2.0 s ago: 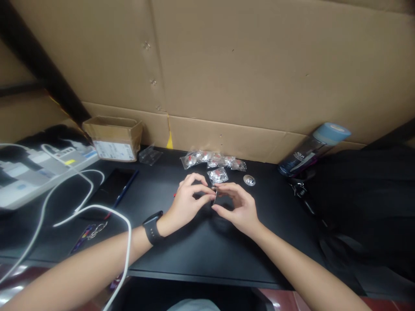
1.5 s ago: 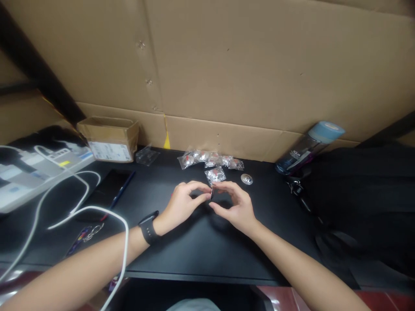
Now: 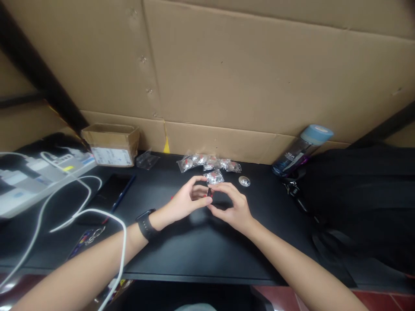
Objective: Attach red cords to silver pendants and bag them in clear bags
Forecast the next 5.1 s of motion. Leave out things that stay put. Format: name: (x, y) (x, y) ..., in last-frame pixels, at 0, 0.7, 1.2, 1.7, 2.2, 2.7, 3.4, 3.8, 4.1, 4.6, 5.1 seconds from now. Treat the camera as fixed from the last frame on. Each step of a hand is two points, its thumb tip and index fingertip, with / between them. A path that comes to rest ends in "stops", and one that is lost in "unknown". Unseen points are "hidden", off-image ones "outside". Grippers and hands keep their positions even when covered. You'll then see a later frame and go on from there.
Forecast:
round silver pendant: (209, 194) (209, 197) (208, 196) (211, 195) (214, 199) (217, 202) (213, 204) stops
round silver pendant: (244, 181) (244, 181) (244, 181) (244, 181) (244, 181) (244, 181) (246, 181) (246, 183) (239, 180) (212, 192) (208, 195)
short red cord: (173, 198) (173, 198) (173, 198) (173, 198) (173, 198) (173, 198) (178, 194) (186, 192) (199, 191) (209, 195) (207, 195)
left hand: (211, 199)/(208, 181) (214, 210)/(215, 192) (210, 205)/(213, 190) (207, 202)/(215, 201) (209, 208)/(219, 206) (207, 214)/(221, 205) (178, 195)/(177, 196) (187, 190)/(185, 193) (200, 195)/(202, 192) (209, 196)/(209, 196) (207, 197)/(209, 198)
right hand: (212, 203)/(211, 189) (215, 198)/(213, 200) (220, 195)/(220, 199) (219, 197)/(218, 200) (218, 198)/(217, 201) (239, 186)/(237, 179) (244, 184)/(241, 182) (246, 187)/(243, 179) (240, 186)/(236, 174) (215, 205)/(218, 185) (212, 210)/(215, 188)

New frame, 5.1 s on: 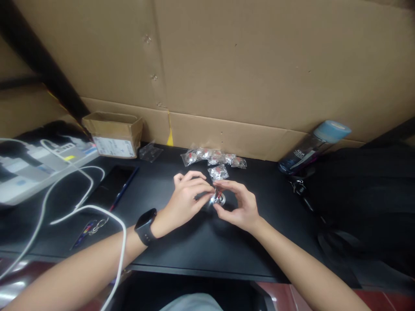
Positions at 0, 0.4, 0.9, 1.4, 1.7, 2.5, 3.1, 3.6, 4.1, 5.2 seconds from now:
round silver pendant: (219, 200) (219, 200) (219, 200) (219, 200) (219, 200) (219, 200) (219, 200) (218, 201) (219, 206) (214, 187)
round silver pendant: (215, 192) (213, 193) (215, 193) (214, 192) (213, 192) (213, 188) (213, 191) (232, 189) (236, 190) (228, 186)
short red cord: (220, 197) (220, 197) (220, 197) (220, 197) (220, 197) (220, 197) (220, 197) (220, 198) (219, 203) (214, 187)
short red cord: (213, 191) hidden hidden hidden hidden (210, 189) (219, 190) (236, 190) (240, 189) (233, 188)
left hand: (212, 192)/(214, 194) (209, 191)/(210, 195) (212, 192)/(213, 193) (210, 193)/(214, 194) (211, 193)/(213, 194) (216, 197)/(215, 180) (217, 201)/(217, 184) (215, 206)/(225, 195) (219, 205)/(224, 201) (215, 187)/(214, 186)
right hand: (217, 206)/(222, 185) (215, 205)/(220, 185) (216, 204)/(223, 184) (215, 204)/(221, 184) (214, 205)/(221, 183) (218, 199)/(218, 186) (225, 191)/(223, 192) (239, 187)/(238, 189) (240, 190)/(236, 188) (232, 190)/(229, 186)

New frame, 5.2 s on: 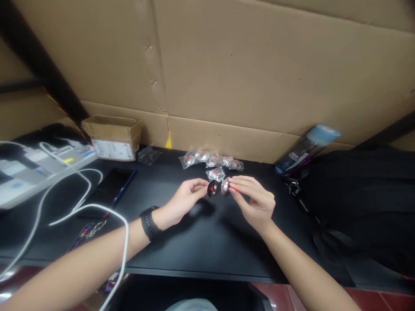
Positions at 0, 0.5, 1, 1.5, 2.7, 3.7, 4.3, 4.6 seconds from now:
round silver pendant: (212, 188) (209, 191) (211, 190) (213, 191) (223, 187) (214, 197) (215, 211) (218, 211)
round silver pendant: (225, 187) (212, 191) (213, 190) (214, 191) (223, 187) (215, 197) (217, 211) (219, 210)
short red cord: (230, 188) (217, 196) (217, 194) (218, 193) (221, 183) hidden hidden (223, 210)
small clear plastic bag: (149, 155) (149, 155) (149, 155) (149, 155) hidden (200, 201) (203, 212) (206, 214)
left hand: (213, 189)/(212, 188) (212, 188)/(212, 188) (212, 189)/(212, 189) (207, 189)/(210, 185) (187, 187)/(199, 177) (198, 189)/(207, 190) (197, 199)/(207, 204) (200, 211)/(211, 209)
right hand: (229, 191)/(226, 187) (219, 196)/(213, 189) (214, 203)/(215, 190) (217, 199)/(212, 185) (226, 192)/(221, 182) (219, 208)/(208, 197) (220, 221)/(208, 211) (223, 218)/(212, 208)

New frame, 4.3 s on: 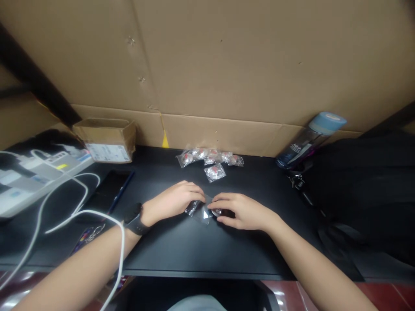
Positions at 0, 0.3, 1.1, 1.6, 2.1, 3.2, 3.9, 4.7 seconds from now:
round silver pendant: (215, 210) (218, 209) (213, 206) (214, 206) (213, 202) (210, 206) (209, 209) (209, 196)
round silver pendant: (216, 209) (219, 209) (213, 206) (215, 205) (214, 201) (211, 205) (211, 208) (211, 195)
short red cord: hidden (222, 208) (216, 206) (219, 205) (217, 199) (213, 203) (213, 204) (211, 195)
small clear plastic bag: (201, 212) (204, 213) (195, 223) (198, 223) (198, 221) (201, 219) (200, 218) (202, 206)
left hand: (196, 198)/(206, 203) (199, 210)/(210, 207) (202, 204)/(208, 201) (203, 205)/(208, 203) (204, 204)/(205, 204) (207, 203)/(209, 204) (207, 203)/(210, 189) (205, 190)/(201, 181)
right hand: (220, 220)/(207, 210) (223, 216)/(211, 207) (212, 218)/(209, 204) (214, 213)/(210, 201) (213, 211)/(210, 200) (214, 205)/(212, 200) (214, 203)/(213, 202) (217, 200)/(219, 180)

